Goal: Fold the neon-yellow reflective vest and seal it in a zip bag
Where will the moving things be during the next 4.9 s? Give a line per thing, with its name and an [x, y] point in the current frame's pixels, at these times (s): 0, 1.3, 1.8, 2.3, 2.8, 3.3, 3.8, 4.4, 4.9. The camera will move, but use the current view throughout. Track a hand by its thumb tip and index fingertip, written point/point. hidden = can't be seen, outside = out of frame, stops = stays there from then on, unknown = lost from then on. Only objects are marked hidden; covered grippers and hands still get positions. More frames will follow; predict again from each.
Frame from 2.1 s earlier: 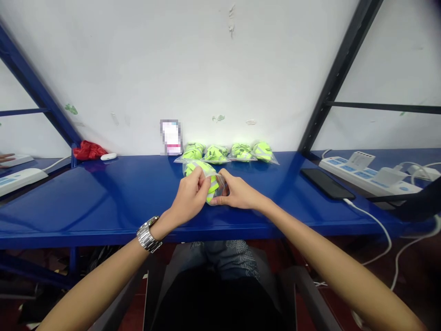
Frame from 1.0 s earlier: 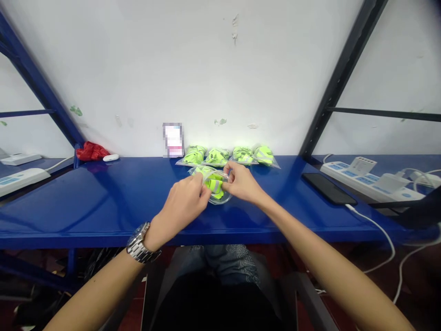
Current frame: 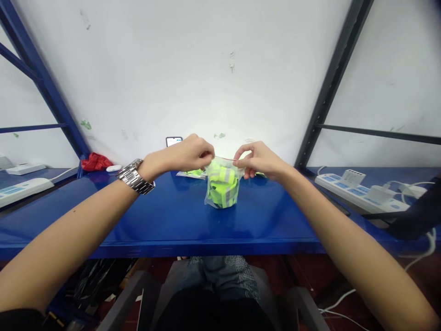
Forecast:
zip bag with neon-yellow vest: [223, 183] [225, 191] [227, 197] stops
left hand: [209, 160]/[209, 167] [235, 186]/[221, 191] [238, 195]/[217, 203] [235, 180]/[232, 163] [230, 174]/[226, 178] [232, 175]/[228, 179] [228, 176]/[228, 178] stops
right hand: [234, 166]/[236, 163] [242, 172]/[233, 174] [245, 183]/[243, 182] [242, 173]/[240, 172] [240, 176]/[241, 179] stops

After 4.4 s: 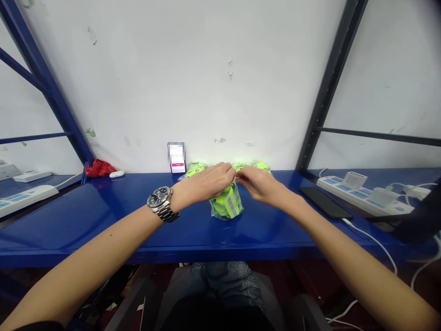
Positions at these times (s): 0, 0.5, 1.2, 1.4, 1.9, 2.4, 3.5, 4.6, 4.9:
left hand: [225, 179]/[227, 183] [228, 179]/[227, 183] [231, 178]/[229, 181] [232, 178]/[229, 182] [233, 179]/[229, 183] [233, 179]/[228, 183] [232, 178]/[224, 183] [220, 187]/[212, 193] [219, 189]/[208, 197]

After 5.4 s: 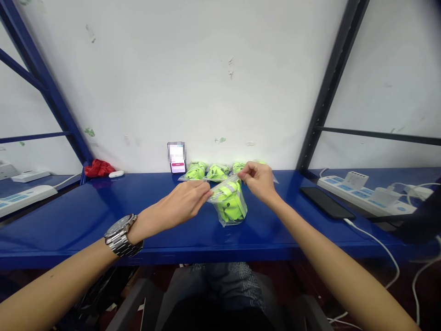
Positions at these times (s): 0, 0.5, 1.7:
zip bag with neon-yellow vest: [230, 201] [228, 201] [189, 185]
zip bag with neon-yellow vest: [265, 168] [265, 168] [245, 205]
left hand: [212, 193]/[203, 201] [213, 189]/[211, 186] [195, 193]/[181, 177]
right hand: [240, 174]/[242, 178] [230, 174]/[237, 178] [266, 216]/[246, 207]

